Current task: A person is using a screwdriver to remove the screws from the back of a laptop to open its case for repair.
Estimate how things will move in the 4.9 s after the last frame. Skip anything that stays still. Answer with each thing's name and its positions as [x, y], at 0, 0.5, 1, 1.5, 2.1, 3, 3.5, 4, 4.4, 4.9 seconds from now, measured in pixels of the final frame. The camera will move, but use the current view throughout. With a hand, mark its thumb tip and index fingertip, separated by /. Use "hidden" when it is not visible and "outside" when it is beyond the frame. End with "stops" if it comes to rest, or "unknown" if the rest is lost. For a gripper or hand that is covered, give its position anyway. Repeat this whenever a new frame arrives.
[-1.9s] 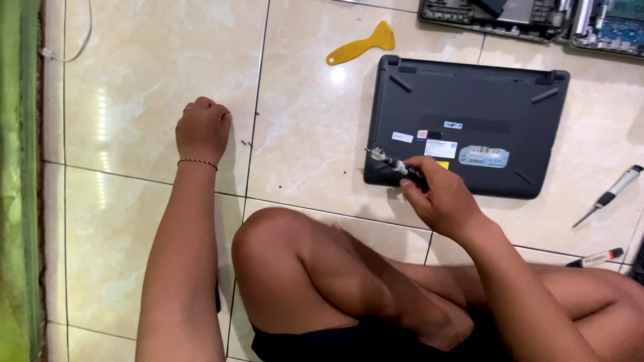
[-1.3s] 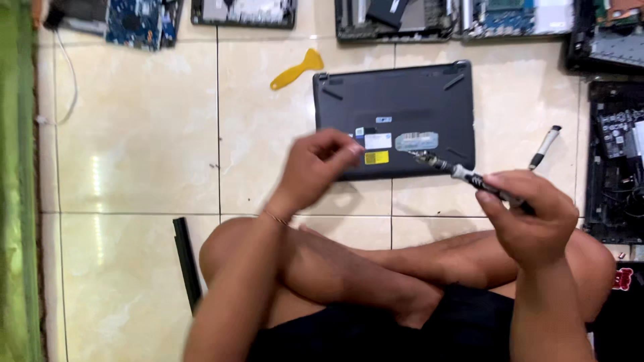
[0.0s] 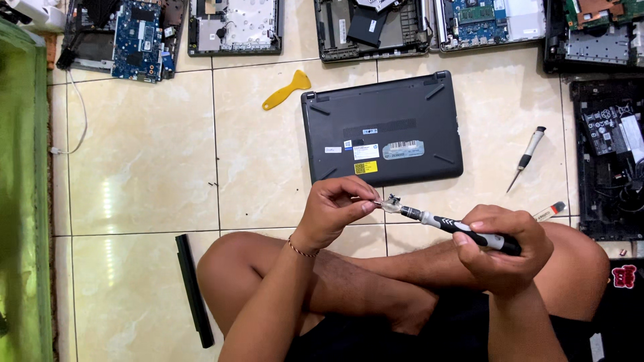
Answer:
black and white screwdriver with magnet on tip: [448, 224] [474, 223] [446, 151] [478, 139] [412, 192] [381, 179] [366, 182] [368, 187] [357, 181] [356, 178]
left hand: [374, 205]/[371, 199] [361, 192]/[362, 184] [330, 186]/[305, 171] [339, 171]/[329, 169] [348, 166]/[336, 166] stops
right hand: [457, 230]/[478, 227] [481, 231]/[503, 225] [456, 151]/[463, 155] [494, 144]/[504, 147] [431, 200]/[441, 195] [400, 187]/[404, 178] [375, 185]/[417, 189] [379, 194]/[412, 191] [377, 184]/[417, 186] [376, 176]/[414, 177]

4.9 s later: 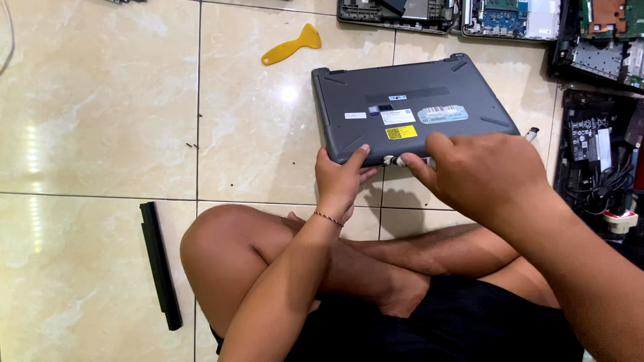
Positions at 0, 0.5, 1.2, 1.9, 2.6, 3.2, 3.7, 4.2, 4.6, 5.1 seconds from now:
dark gray laptop: [413, 111] [411, 111] [411, 110] [410, 108] [419, 105] [434, 118] [446, 119] [446, 124] [445, 133] [444, 133]
black and white screwdriver with magnet on tip: [411, 161] [407, 159] [420, 157] [455, 172] [383, 191] stops
left hand: [364, 147]/[348, 143] [364, 146]/[348, 144] [364, 145]/[345, 141] [360, 142]/[338, 136] [367, 141]/[319, 124] [363, 148]/[339, 121] [359, 124]/[363, 108] [361, 129]/[356, 107] [360, 136]/[357, 121] [367, 144]/[370, 123]
right hand: [409, 159]/[453, 165] [405, 157]/[446, 161] [415, 171]/[426, 140] [467, 165]/[484, 173] [397, 184]/[401, 178] [441, 124]/[447, 115] [432, 131]/[445, 117] [435, 139]/[448, 136] [433, 162]/[450, 153] [391, 139]/[398, 126]

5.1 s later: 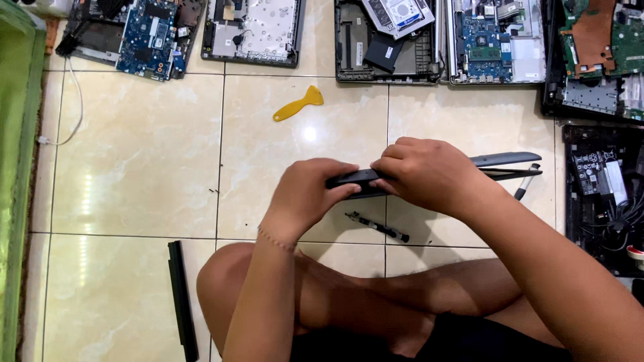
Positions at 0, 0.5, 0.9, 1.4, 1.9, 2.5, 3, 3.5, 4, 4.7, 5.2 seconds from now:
dark gray laptop: [423, 175] [427, 187] [419, 162] [407, 157] [412, 165] [414, 186] [405, 192] [398, 190] [396, 185] [398, 153] [396, 155]
black and white screwdriver with magnet on tip: [379, 227] [379, 227] [379, 227] [379, 227] [379, 227] hidden hidden hidden hidden [400, 252] [419, 252]
left hand: [353, 186]/[356, 168] [356, 183]/[362, 171] [351, 155]/[358, 138] [339, 136]/[347, 127] [342, 148]/[349, 138] [349, 231]/[298, 201] [352, 226]/[368, 252] [347, 226]/[359, 227] [342, 216]/[350, 229] [348, 184]/[346, 196] [346, 187]/[354, 204]
right hand: [378, 181]/[384, 169] [375, 183]/[383, 176] [407, 157]/[407, 139] [424, 134]/[426, 126] [435, 153]/[430, 146] [434, 221]/[433, 209] [426, 233]/[425, 220] [416, 239]/[416, 223] [459, 240]/[465, 239] [419, 249]/[410, 235] [437, 243]/[430, 237]

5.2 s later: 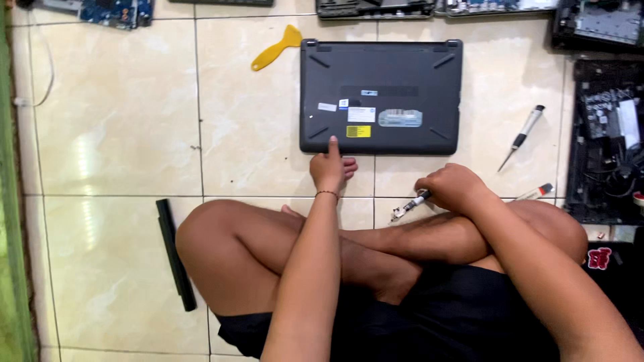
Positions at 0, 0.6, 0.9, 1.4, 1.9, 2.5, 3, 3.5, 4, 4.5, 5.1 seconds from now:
black and white screwdriver with magnet on tip: [412, 204] [416, 188] [419, 181] [424, 168] [432, 188] [479, 206] [479, 202] [474, 200] [479, 208] [483, 208] [458, 107]
left hand: [332, 138]/[342, 156] [368, 161]/[367, 165] [386, 192]/[383, 186] [398, 178]/[398, 180] [409, 181]/[413, 179] [409, 188]/[412, 185] [410, 189]/[412, 186] [408, 184]/[408, 177] [412, 195]/[415, 187] [393, 187]/[397, 173] [316, 136]/[294, 126]
right hand: [430, 195]/[423, 188] [429, 193]/[431, 181] [432, 185]/[431, 177] [426, 175]/[426, 166] [416, 180]/[414, 174] [500, 205]/[503, 206] [502, 201]/[505, 204] [498, 199]/[502, 199] [494, 208]/[503, 209] [506, 210]/[510, 210] [464, 105]/[474, 110]

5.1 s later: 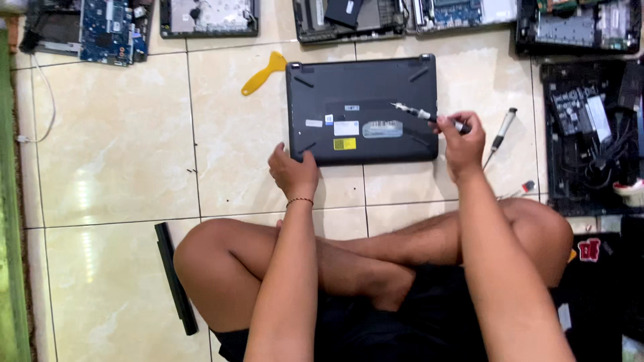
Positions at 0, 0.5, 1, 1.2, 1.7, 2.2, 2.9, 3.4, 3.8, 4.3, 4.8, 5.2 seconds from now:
dark gray laptop: [362, 111] [372, 114] [381, 108] [383, 107] [379, 101] [357, 106] [347, 117] stops
black and white screwdriver with magnet on tip: [433, 118] [452, 118] [483, 99] [491, 98] [464, 108] [419, 126] [450, 160] [434, 172] [419, 171] [426, 167] [427, 161] [426, 161]
left hand: [304, 153]/[283, 146] [316, 149]/[312, 154] [333, 145]/[335, 147] [338, 145]/[336, 147] [339, 138]/[334, 140] [351, 137]/[346, 142] [368, 145]/[360, 151] [372, 144]/[367, 149] [374, 144]/[372, 149] [372, 141]/[378, 150] stops
right hand: [439, 115]/[449, 119] [462, 116]/[471, 119] [492, 100]/[502, 104] [500, 100]/[511, 104] [475, 108]/[485, 112] [431, 125]/[440, 125] [452, 161]/[474, 160] [437, 175]/[444, 179] [422, 181]/[424, 180] [423, 175]/[459, 182] [432, 172]/[441, 146] [427, 179]/[439, 151]

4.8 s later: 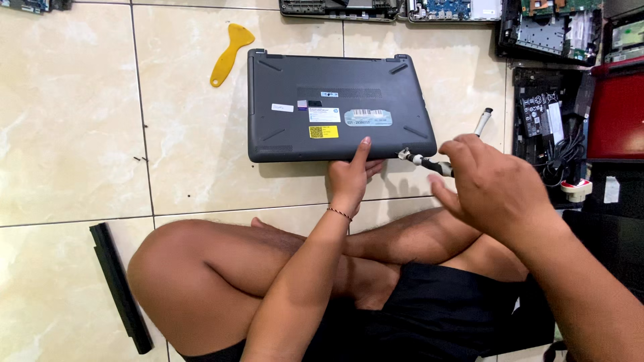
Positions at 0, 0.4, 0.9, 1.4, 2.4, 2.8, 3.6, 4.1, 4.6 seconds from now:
right hand: [435, 176]/[447, 150] [428, 184]/[443, 155] [437, 169]/[468, 164] [432, 163]/[474, 174] [434, 157]/[474, 164] [440, 163]/[461, 147] [429, 174]/[444, 148] [429, 167]/[457, 167] [428, 167]/[453, 168]

